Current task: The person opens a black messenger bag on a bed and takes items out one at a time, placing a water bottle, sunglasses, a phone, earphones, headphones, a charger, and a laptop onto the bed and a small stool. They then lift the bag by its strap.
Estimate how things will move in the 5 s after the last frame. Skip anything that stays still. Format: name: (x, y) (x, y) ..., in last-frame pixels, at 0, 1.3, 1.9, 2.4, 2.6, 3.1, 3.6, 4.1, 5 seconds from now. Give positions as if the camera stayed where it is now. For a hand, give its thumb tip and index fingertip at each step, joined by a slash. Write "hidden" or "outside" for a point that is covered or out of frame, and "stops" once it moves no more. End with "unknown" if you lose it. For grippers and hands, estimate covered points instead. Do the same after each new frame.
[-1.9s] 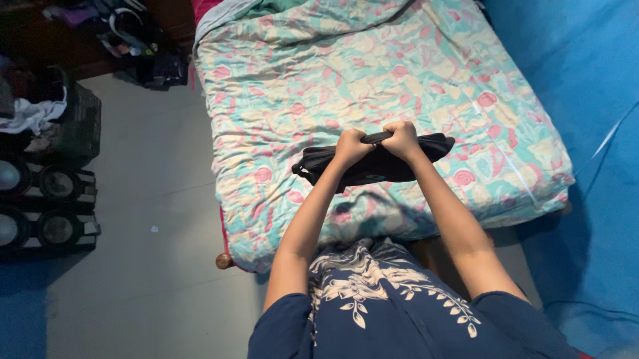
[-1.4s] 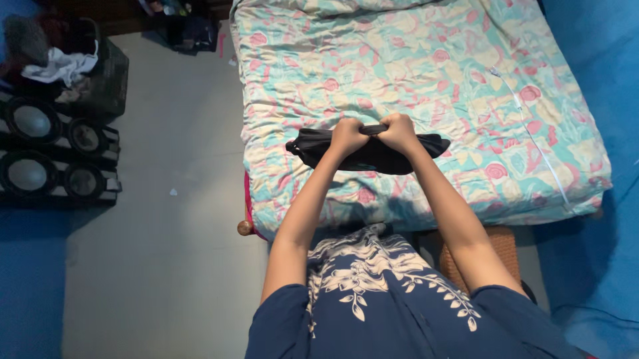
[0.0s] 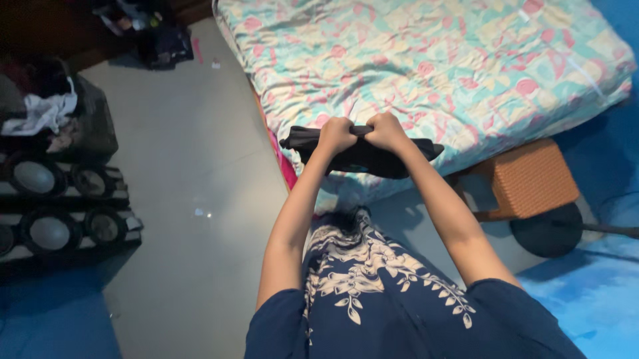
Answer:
black laptop bag: (361, 155) (316, 173) (333, 160) (333, 174) (335, 160) (334, 168) (337, 158) stops
left hand: (355, 133)/(354, 128) (324, 157)/(322, 152) (339, 127)/(333, 121) (339, 137)/(333, 125) (325, 131)/(323, 116) (296, 181)/(269, 184) (315, 136)/(296, 123) (321, 141)/(312, 127) (300, 155)/(291, 166)
right hand: (363, 130)/(365, 130) (324, 159)/(329, 156) (352, 131)/(357, 128) (349, 140)/(360, 137) (347, 136)/(353, 125) (348, 137)/(351, 136) (375, 152)/(378, 156) (373, 173)/(383, 164) (385, 140)/(392, 140)

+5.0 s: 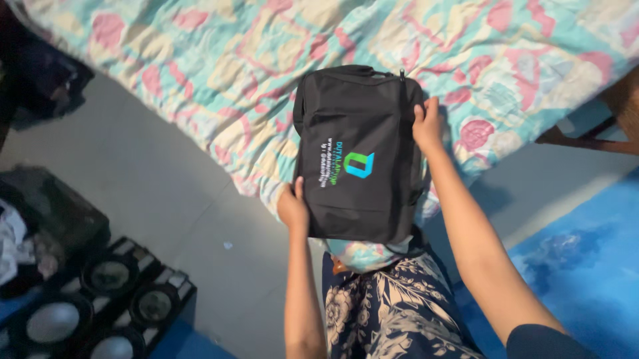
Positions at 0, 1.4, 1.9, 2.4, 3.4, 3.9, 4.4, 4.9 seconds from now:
black laptop bag: (357, 156) (352, 147) (347, 147) (347, 149) (354, 146) (360, 147) (363, 148) (356, 152)
left hand: (300, 178)/(295, 191) (386, 190)/(378, 171) (425, 179)/(424, 167) (424, 179)/(420, 179) (389, 182)/(383, 185) (349, 191)/(345, 192) (327, 198)/(323, 200) (292, 198)/(285, 196)
right hand: (414, 99)/(425, 95) (442, 163)/(447, 160) (436, 174)/(449, 169) (437, 179)/(438, 168) (402, 178)/(396, 166) (369, 188)/(367, 164) (365, 182)/(351, 162) (354, 186)/(348, 168)

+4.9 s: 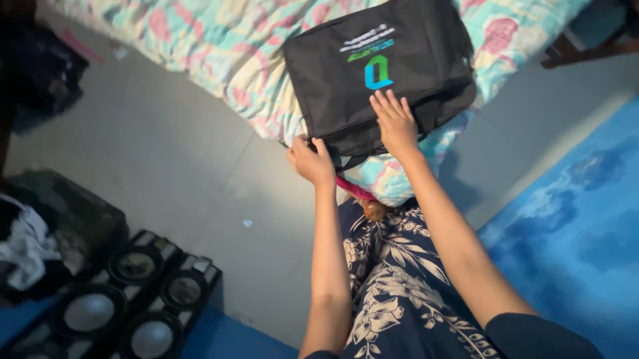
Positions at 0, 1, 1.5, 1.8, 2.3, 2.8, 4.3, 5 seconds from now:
black laptop bag: (377, 78) (360, 78) (364, 77) (362, 82) (371, 82) (379, 79) (384, 73) (372, 76)
left hand: (315, 139)/(308, 138) (426, 124)/(424, 107) (424, 148)/(424, 141) (426, 135)/(423, 137) (431, 140)/(427, 137) (394, 154)/(392, 152) (312, 144)/(309, 135) (391, 122)/(395, 82)
right hand: (378, 117)/(371, 98) (446, 88)/(448, 80) (442, 128)/(445, 125) (437, 137)/(437, 131) (447, 130)/(444, 120) (419, 140)/(422, 131) (382, 150)/(373, 142) (417, 118)/(434, 99)

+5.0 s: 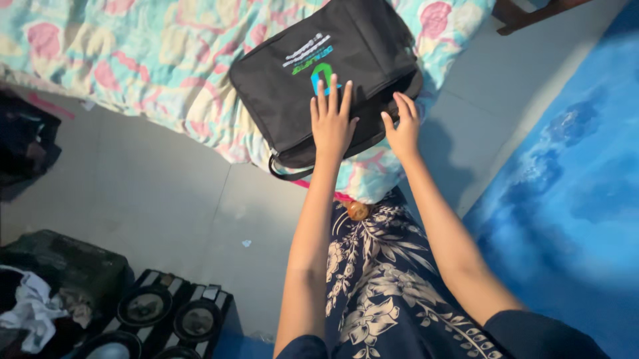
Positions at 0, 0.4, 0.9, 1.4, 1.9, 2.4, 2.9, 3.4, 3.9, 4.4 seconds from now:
pink water bottle: hidden hidden hidden (400, 104) (426, 89) outside outside outside outside outside
left hand: (356, 120)/(349, 81) (365, 90)/(380, 59) (357, 92)/(375, 60) (379, 114)/(388, 81) (413, 115)/(408, 76) (554, 2)/outside outside outside outside (339, 122)/(327, 88)
right hand: (380, 111)/(392, 89) (367, 90)/(391, 67) (365, 89)/(392, 70) (401, 131)/(423, 105) (436, 113)/(453, 70) outside outside outside outside (373, 107)/(365, 92)

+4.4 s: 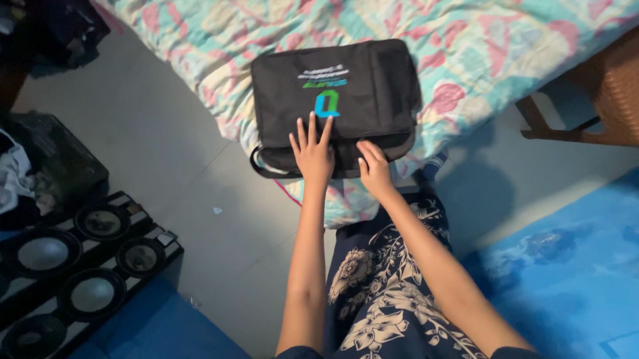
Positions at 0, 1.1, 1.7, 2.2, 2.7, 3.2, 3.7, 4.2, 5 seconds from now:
black sunglasses: hidden (398, 158) outside outside outside stops
left hand: (328, 149)/(328, 117) (369, 154)/(368, 140) (625, 63)/outside outside outside (430, 134)/(427, 104) (325, 137)/(325, 106) (330, 138)/(319, 106) (358, 152)/(360, 144)
right hand: (358, 151)/(357, 135) (424, 161)/(422, 157) outside outside outside (440, 129)/(442, 119) (355, 126)/(363, 112) (328, 84)/(332, 73) (417, 174)/(414, 165)

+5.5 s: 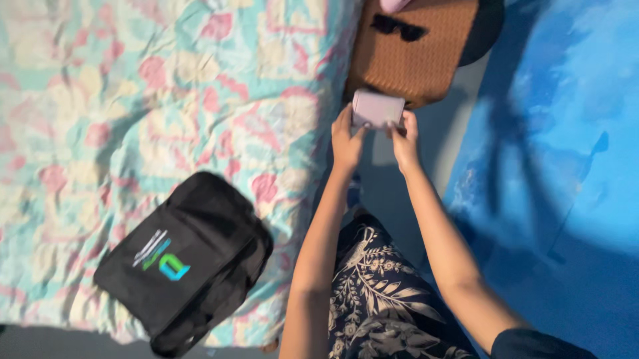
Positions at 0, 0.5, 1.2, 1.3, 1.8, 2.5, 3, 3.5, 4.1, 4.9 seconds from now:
black laptop bag: (186, 261) (186, 261) (186, 261) (186, 261) (193, 254) (211, 245) (204, 252) (204, 253) (208, 248) outside
pale pink wallet: (377, 110) (390, 61) stops
coiled white charger cable: hidden hidden hidden hidden hidden hidden hidden hidden (247, 283) outside
left hand: (372, 118)/(351, 91) (393, 60)/(369, 32) (293, 201)/(274, 180) (267, 231)/(247, 214) (189, 289)/(149, 295) (229, 293)/(193, 290) (225, 287)/(195, 265) (226, 292)/(191, 266) (262, 282)/(219, 271) outside
right hand: (382, 110)/(391, 98) (395, 52)/(403, 43) (297, 196)/(294, 184) (274, 227)/(268, 217) (219, 282)/(204, 265) (218, 280)/(220, 264) (193, 283)/(185, 267) (194, 285)/(193, 265) (237, 282)/(241, 268) outside

